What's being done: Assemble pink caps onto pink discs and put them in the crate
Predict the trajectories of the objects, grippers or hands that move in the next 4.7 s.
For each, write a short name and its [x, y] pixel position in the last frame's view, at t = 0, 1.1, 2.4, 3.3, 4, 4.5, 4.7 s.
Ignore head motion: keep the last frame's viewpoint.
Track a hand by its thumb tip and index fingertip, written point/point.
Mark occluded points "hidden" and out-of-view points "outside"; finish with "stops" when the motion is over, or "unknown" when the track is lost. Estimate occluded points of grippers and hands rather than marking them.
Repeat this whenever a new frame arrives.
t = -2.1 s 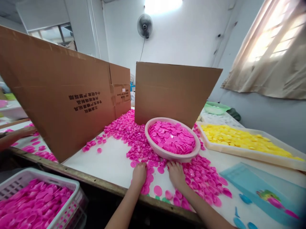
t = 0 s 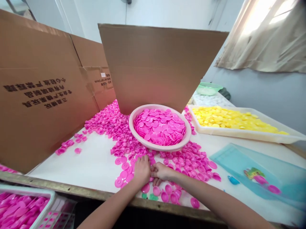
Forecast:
pink disc: hidden [137, 179] [145, 176] [147, 170] [149, 173] [149, 170] [149, 171]
left hand: [149, 163]/[148, 163] [72, 198]/[76, 200] [143, 169]/[144, 172] [144, 165]/[145, 172] [148, 162]/[145, 168] [145, 159]/[146, 168] [148, 161]/[146, 168]
right hand: [149, 175]/[152, 174] [145, 180]/[141, 180] [147, 168]/[148, 169] [147, 167]/[149, 167] [146, 168]/[149, 170] [147, 166]/[150, 167] [146, 168]/[149, 169]

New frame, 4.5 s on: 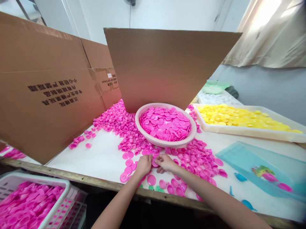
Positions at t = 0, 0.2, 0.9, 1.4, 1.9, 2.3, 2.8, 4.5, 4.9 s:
left hand: [151, 153]/[152, 162] [153, 155]/[152, 162] [149, 155]/[152, 165] [152, 156]/[151, 161] [153, 157]/[150, 162] [153, 172]/[150, 168] [153, 166]/[152, 158] [153, 155]/[152, 157] [151, 157]/[151, 157]
right hand: [153, 160]/[156, 161] [152, 162]/[154, 163] [151, 163]/[155, 163] [151, 163]/[154, 167] [151, 163]/[152, 166] [153, 163]/[154, 165] [155, 161]/[153, 162] [155, 169]/[152, 164] [155, 167]/[152, 162]

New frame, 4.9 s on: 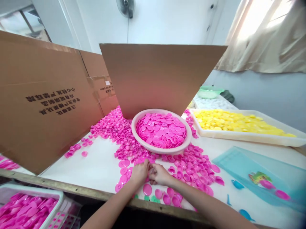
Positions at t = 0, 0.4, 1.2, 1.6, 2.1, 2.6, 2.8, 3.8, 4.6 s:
pink cap: hidden hidden [151, 175] [153, 164] [154, 172] hidden hidden hidden hidden
left hand: [147, 165]/[148, 165] [62, 176]/[57, 172] [136, 165]/[134, 162] [151, 170]/[152, 167] [151, 172]/[151, 170] [154, 164]/[152, 169] [154, 165]/[152, 169] unknown
right hand: [150, 175]/[148, 171] [170, 167]/[169, 168] [154, 170]/[153, 168] [153, 165]/[151, 162] [151, 173]/[152, 170] [153, 177]/[153, 175] [153, 177]/[155, 175] [174, 163]/[171, 162] [149, 177]/[149, 170]

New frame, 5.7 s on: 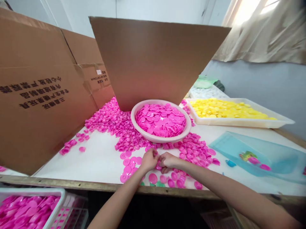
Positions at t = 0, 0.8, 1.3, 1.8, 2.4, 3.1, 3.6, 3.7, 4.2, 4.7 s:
left hand: [158, 157]/[157, 155] [162, 155]/[163, 155] [61, 173]/[46, 171] [153, 152]/[151, 151] [150, 158]/[151, 158] [152, 159]/[151, 162] [151, 159]/[151, 162] [152, 157]/[151, 161] [153, 152]/[152, 153] [156, 152]/[155, 158]
right hand: [158, 167]/[158, 166] [159, 166]/[158, 164] [182, 147]/[178, 147] [175, 156]/[170, 156] [157, 160]/[153, 155] [155, 160]/[153, 160] [155, 160]/[154, 161] [154, 161]/[154, 163] [154, 170]/[158, 171] [155, 166]/[157, 169]

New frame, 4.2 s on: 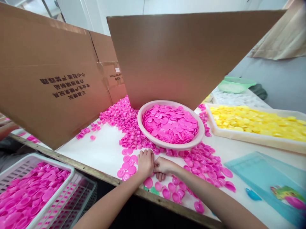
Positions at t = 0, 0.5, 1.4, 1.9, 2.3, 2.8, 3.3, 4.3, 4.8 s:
pink disc: [148, 183] [148, 183] [161, 169] [154, 162] [161, 159] [163, 165] [163, 169] hidden hidden
left hand: [152, 155]/[152, 156] [155, 155]/[153, 162] [164, 173]/[162, 166] [155, 160]/[155, 159] [163, 158]/[161, 156] [164, 161]/[162, 162] [165, 161]/[161, 164] [154, 156]/[152, 160] [105, 162]/[105, 160]
right hand: [151, 173]/[154, 175] [152, 169]/[153, 173] [170, 155]/[169, 149] [167, 164]/[163, 158] [166, 158]/[164, 156] [165, 162]/[165, 165] [164, 169]/[164, 169] [158, 170]/[156, 170] [166, 160]/[161, 152]

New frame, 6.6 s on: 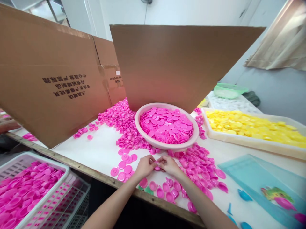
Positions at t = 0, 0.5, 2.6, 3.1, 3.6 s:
left hand: [156, 163]/[155, 163] [158, 155]/[155, 159] outside [45, 166]/[34, 166] [139, 144]/[137, 138]

